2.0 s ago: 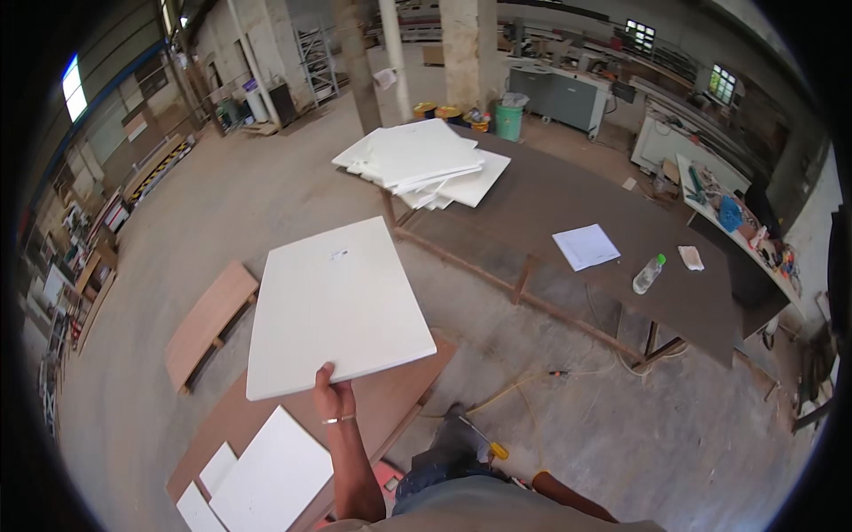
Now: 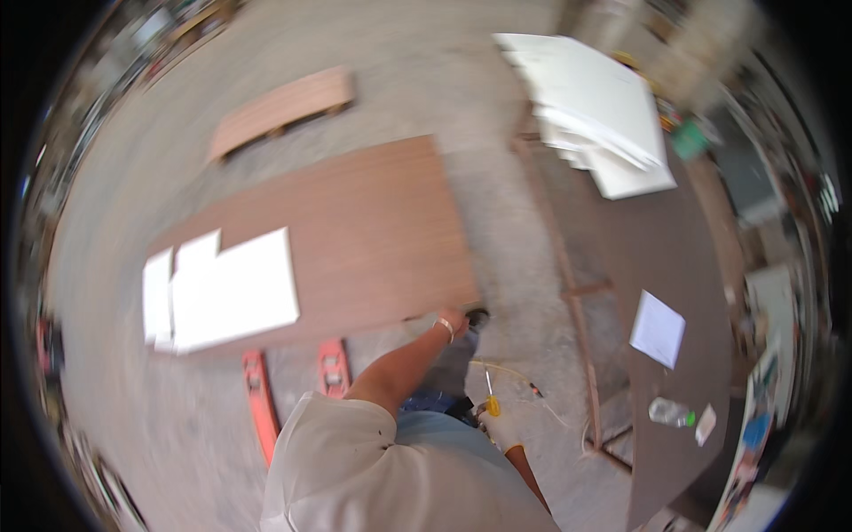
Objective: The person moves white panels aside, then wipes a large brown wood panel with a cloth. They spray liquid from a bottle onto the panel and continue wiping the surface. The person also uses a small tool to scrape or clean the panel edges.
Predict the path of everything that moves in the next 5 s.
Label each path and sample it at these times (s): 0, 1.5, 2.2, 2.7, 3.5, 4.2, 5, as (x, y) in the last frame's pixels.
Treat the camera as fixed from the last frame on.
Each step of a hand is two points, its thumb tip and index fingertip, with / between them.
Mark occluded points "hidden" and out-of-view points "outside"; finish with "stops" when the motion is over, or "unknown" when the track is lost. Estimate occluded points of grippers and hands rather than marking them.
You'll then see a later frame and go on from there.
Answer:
long white panel: (240, 295) (205, 307) (213, 305) (246, 313) (259, 336) (453, 304) (558, 243)
yellow air blow gun with hose: (493, 404) (283, 375) (285, 368) (287, 332) (289, 386) (475, 381) (519, 368)
left hand: (449, 319)/(450, 318) (199, 349)/(207, 349) (223, 363)/(230, 362) (260, 376)/(269, 375) (214, 382)/(224, 390) (304, 304)/(314, 317) (451, 273)/(456, 287)
right hand: (474, 415)/(473, 412) (280, 382)/(282, 381) (277, 373)/(279, 369) (277, 337)/(281, 334) (276, 384)/(286, 385) (459, 371)/(463, 373) (506, 374)/(504, 370)

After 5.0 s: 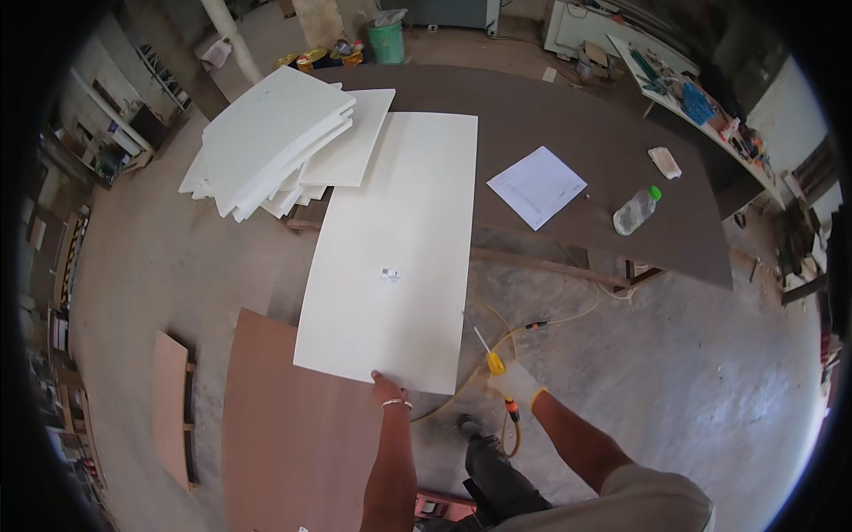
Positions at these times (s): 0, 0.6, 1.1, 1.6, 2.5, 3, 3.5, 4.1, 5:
long white panel: (395, 246) (407, 243) (394, 246) (423, 258) (403, 228) stops
yellow air blow gun with hose: (494, 362) (507, 431) (486, 375) (490, 358) (491, 444) (452, 486) outside outside (322, 523)
left hand: (370, 370)/(388, 369) (404, 370)/(405, 368) (353, 368)/(366, 374) (394, 389)/(398, 385) (407, 364)/(409, 352) outside/(418, 531) outside outside outside
right hand: (491, 380)/(488, 378) (511, 440)/(502, 427) (478, 387)/(479, 384) (474, 363)/(477, 363) (491, 458)/(488, 450) (462, 496)/(459, 489) outside outside (330, 530)/(333, 528)

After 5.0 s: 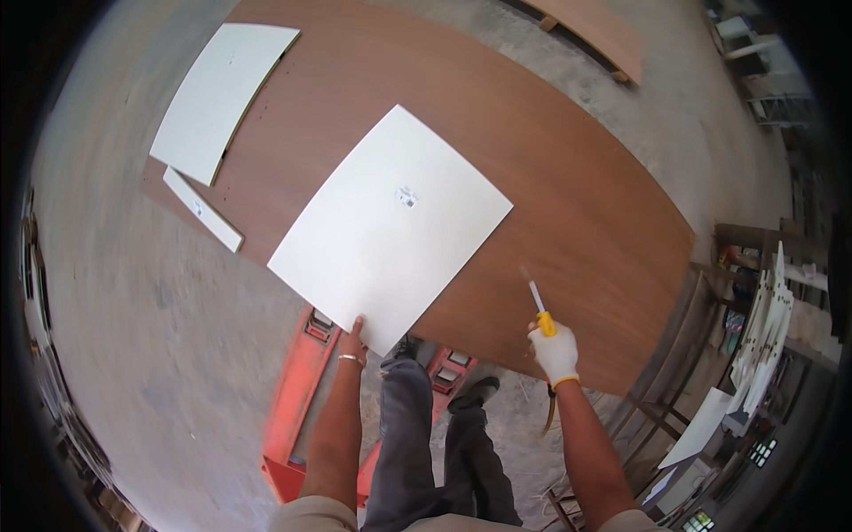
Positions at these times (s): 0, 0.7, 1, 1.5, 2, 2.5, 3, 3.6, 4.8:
medium white panel: (390, 226) (418, 226) (524, 272) (624, 309) (672, 330) (668, 343) (674, 348) (671, 354) (698, 440)
yellow air blow gun with hose: (546, 323) (539, 404) (537, 414) (599, 417) (608, 410) (689, 316) (591, 427) (585, 448) (568, 462)
left hand: (360, 316)/(358, 319) (384, 304)/(381, 281) (494, 339)/(487, 316) (632, 360)/(621, 341) (679, 363)/(670, 340) (650, 378)/(642, 359) (661, 369)/(653, 357) (666, 371)/(660, 349) (673, 441)/(678, 430)
right hand: (533, 335)/(531, 336) (542, 411)/(545, 414) (538, 417)/(533, 422) (598, 423)/(592, 428) (607, 411)/(600, 412) (686, 323)/(678, 326) (594, 425)/(588, 422) (585, 450)/(587, 440) (570, 463)/(564, 459)

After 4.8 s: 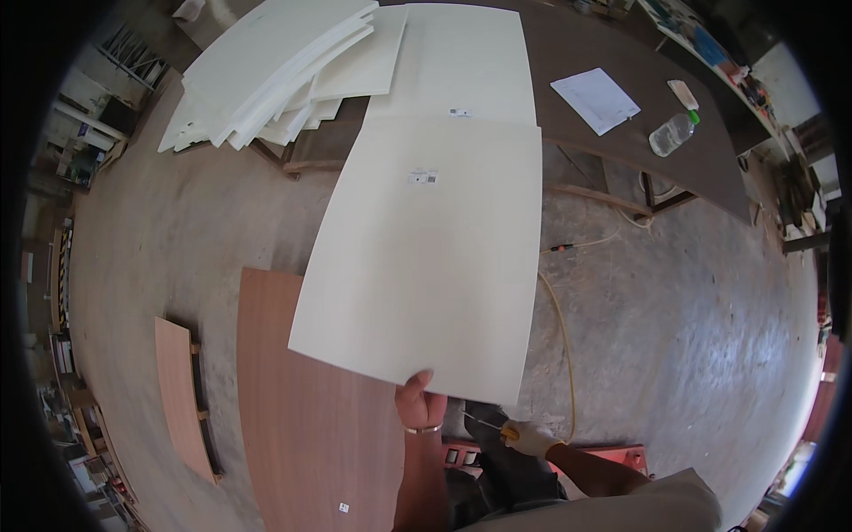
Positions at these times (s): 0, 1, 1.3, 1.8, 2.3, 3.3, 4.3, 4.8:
medium white panel: (429, 253) (461, 95) stops
narrow white strip: outside outside outside outside outside outside outside (336, 393)
yellow air blow gun with hose: (509, 432) (506, 431) (480, 440) (463, 479) (438, 524) (426, 527) (400, 508) (470, 444)
left hand: (426, 377)/(415, 346) (441, 394)/(440, 396) (427, 462)/(429, 461) (431, 506)/(432, 503) outside outside outside (380, 440)/(347, 425)
right hand: (504, 441)/(505, 434) (499, 437)/(503, 431) (488, 443)/(488, 436) (471, 484)/(466, 481) (442, 528)/(439, 522) (431, 530)/(430, 527) (407, 512)/(408, 504) (469, 455)/(471, 445)

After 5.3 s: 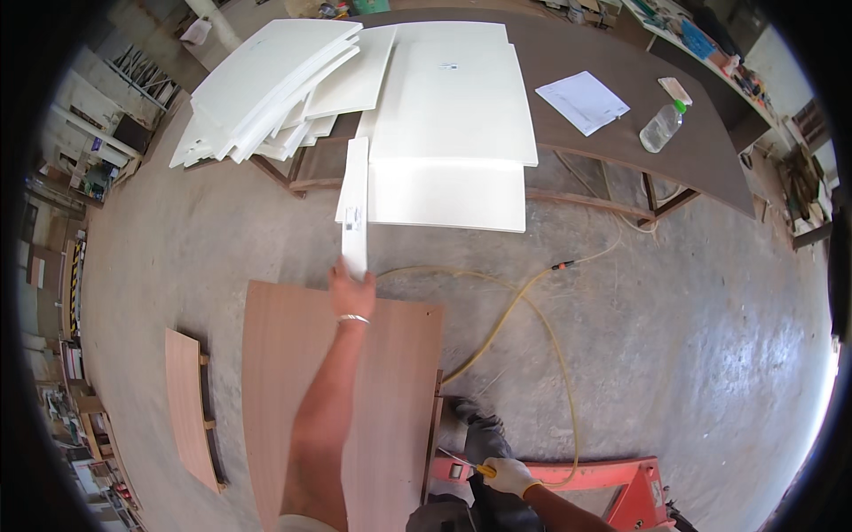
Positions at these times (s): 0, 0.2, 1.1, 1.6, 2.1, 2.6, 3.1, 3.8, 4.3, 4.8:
narrow white strip: (355, 206) (358, 161) hidden hidden hidden hidden hidden hidden hidden hidden
yellow air blow gun with hose: (486, 469) (496, 469) (487, 473) (441, 523) outside (408, 531) outside outside outside outside
left hand: (369, 272)/(343, 255) (359, 217)/(334, 196) (453, 515)/(454, 514) outside outside outside outside outside outside outside
right hand: (485, 477)/(488, 467) (494, 476)/(498, 467) (493, 481)/(487, 477) (450, 528)/(448, 525) outside outside/(417, 530) outside outside outside outside

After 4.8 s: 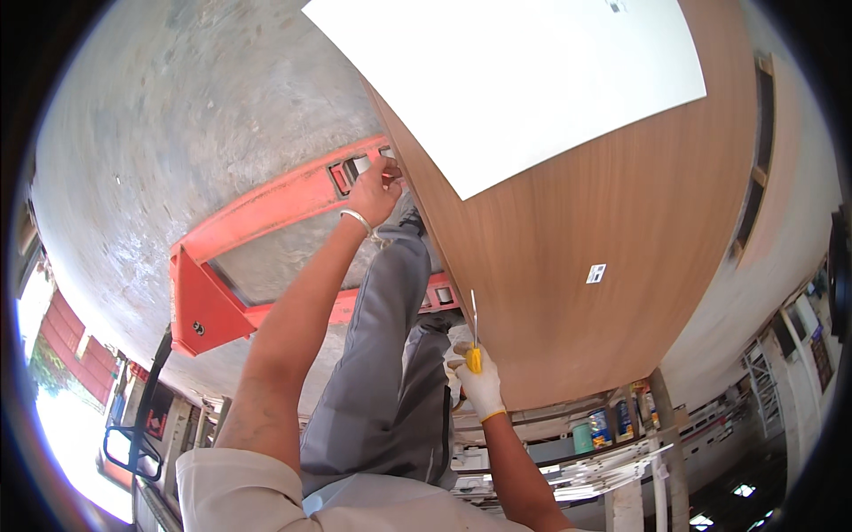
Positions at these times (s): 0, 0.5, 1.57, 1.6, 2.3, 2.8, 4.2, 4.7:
small white panel: (513, 73) (513, 73) (513, 73) (513, 73) (513, 73) (517, 34) (601, 295) (603, 378)
yellow air blow gun with hose: (474, 359) (456, 368) (448, 366) (448, 366) (435, 359) (444, 358) (594, 401) (635, 396)
left hand: (403, 182)/(394, 169) (415, 174)/(414, 183) (409, 186)/(414, 192) (409, 186)/(413, 193) (425, 186)/(418, 192) (345, 19)/(315, 6) (468, 300)/(477, 287) (421, 302)/(433, 291)
right hand: (463, 368)/(462, 346) (449, 376)/(447, 356) (439, 375)/(435, 357) (439, 375)/(435, 357) (424, 369)/(425, 351) (435, 370)/(433, 351) (583, 410)/(584, 399) (628, 392)/(619, 395)

